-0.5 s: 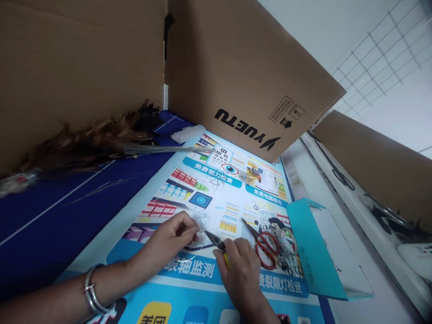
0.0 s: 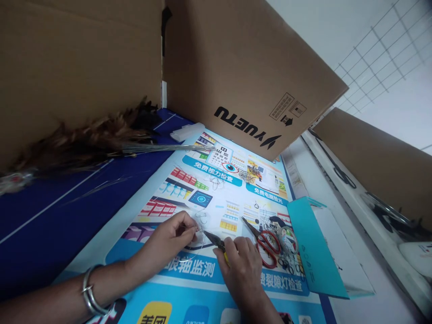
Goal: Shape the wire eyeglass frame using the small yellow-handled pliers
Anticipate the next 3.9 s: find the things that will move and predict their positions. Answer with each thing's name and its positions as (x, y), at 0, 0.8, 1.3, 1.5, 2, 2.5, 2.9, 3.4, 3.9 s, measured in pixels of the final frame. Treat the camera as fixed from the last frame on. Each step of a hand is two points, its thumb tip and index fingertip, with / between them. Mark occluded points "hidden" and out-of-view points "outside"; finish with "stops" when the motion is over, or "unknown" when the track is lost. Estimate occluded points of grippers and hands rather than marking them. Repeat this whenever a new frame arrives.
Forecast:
right hand: (219, 247)/(225, 243) (220, 247)/(222, 245) (219, 247)/(221, 244) (221, 248)/(222, 244) (214, 252)/(221, 248) (215, 252)/(221, 245) (215, 252)/(221, 245) (214, 252)/(220, 251) (212, 255)/(219, 255)

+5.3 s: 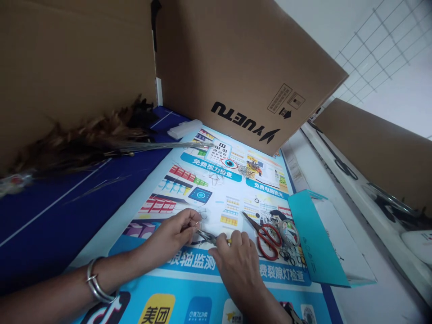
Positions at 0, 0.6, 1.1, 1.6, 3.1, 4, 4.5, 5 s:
right hand: (214, 250)/(221, 237) (212, 248)/(222, 246) stops

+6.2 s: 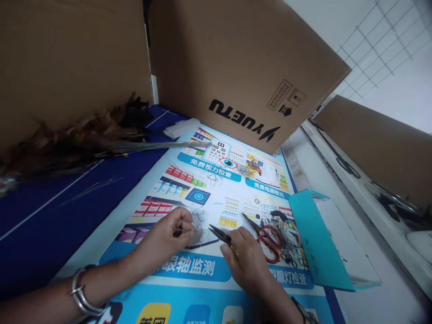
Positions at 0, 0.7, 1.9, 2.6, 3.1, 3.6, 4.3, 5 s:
yellow-handled pliers: (224, 238) (219, 239) (217, 241) (216, 242) (216, 241) (213, 233) (212, 226) (213, 228)
thin wire eyeglass frame: (195, 231) (197, 231) (200, 231) (199, 233) (199, 231) (197, 224) (196, 219) (193, 224)
left hand: (192, 233)/(190, 226) (195, 234)/(192, 227) (201, 235)/(200, 231) (200, 237)/(195, 234) (201, 233)/(195, 232) (201, 225)/(194, 226) (198, 216)/(192, 218) (197, 219)/(190, 219)
right hand: (224, 244)/(226, 244) (217, 247)/(222, 243) (217, 247)/(220, 247) (214, 247)/(217, 249) (214, 246)/(217, 248) (210, 238)/(214, 240) (208, 231)/(212, 234) (212, 236)/(216, 236)

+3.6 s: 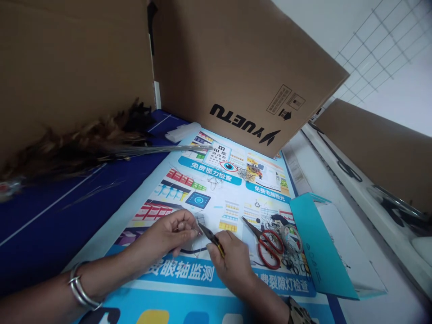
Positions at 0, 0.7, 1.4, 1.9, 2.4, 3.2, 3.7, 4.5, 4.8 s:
left hand: (200, 229)/(193, 230) (197, 220)/(192, 222) (196, 223)/(190, 223) (196, 226)/(190, 225) (196, 225)/(188, 226) (196, 224)/(188, 224) (194, 222)/(188, 223) (194, 228)/(189, 228) (194, 226)/(189, 227)

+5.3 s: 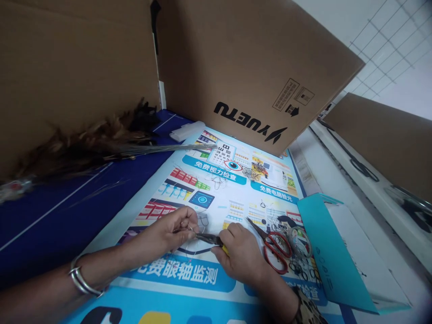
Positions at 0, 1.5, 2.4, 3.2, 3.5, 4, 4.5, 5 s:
yellow-handled pliers: (214, 239) (222, 230) (227, 234) (220, 229) (225, 225) (216, 228) (222, 225) (221, 228)
thin wire eyeglass frame: (194, 236) (189, 226) (187, 221) (186, 220) (187, 220) (189, 225) stops
left hand: (199, 231)/(195, 228) (193, 219)/(188, 219) (193, 217)/(190, 216) (193, 217)/(190, 216) (195, 217)/(191, 216) (195, 217)/(190, 217) (194, 214)/(187, 215) (192, 214)/(187, 213)
right hand: (214, 249)/(221, 244) (221, 238)/(226, 229) (229, 241)/(235, 238) (221, 236)/(225, 230) (225, 233)/(230, 228) (219, 231)/(224, 228) (225, 231)/(230, 229) (224, 234)/(229, 231)

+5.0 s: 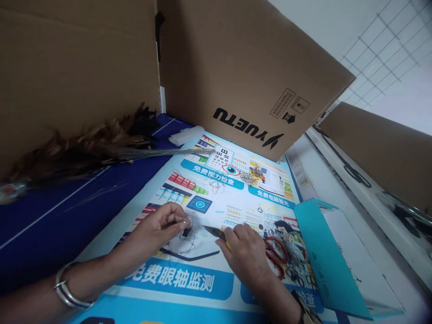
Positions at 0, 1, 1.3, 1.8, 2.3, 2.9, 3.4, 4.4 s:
yellow-handled pliers: (218, 233) (220, 235) (218, 241) (215, 243) (219, 235) (216, 234) (219, 234) (215, 236)
thin wire eyeglass frame: (188, 230) (188, 234) (190, 240) (191, 241) (188, 231) (188, 232) (194, 234) (193, 237)
left hand: (190, 220)/(185, 218) (192, 223)/(186, 223) (194, 235)/(189, 234) (194, 238)/(191, 235) (192, 226)/(189, 227) (193, 223)/(187, 226) (195, 225)/(184, 231) (197, 228)/(188, 231)
right hand: (221, 240)/(226, 237) (221, 245)/(224, 238) (218, 250)/(225, 250) (216, 252)/(222, 254) (217, 240)/(220, 244) (215, 241)/(217, 242) (216, 240)/(217, 241) (213, 241)/(215, 238)

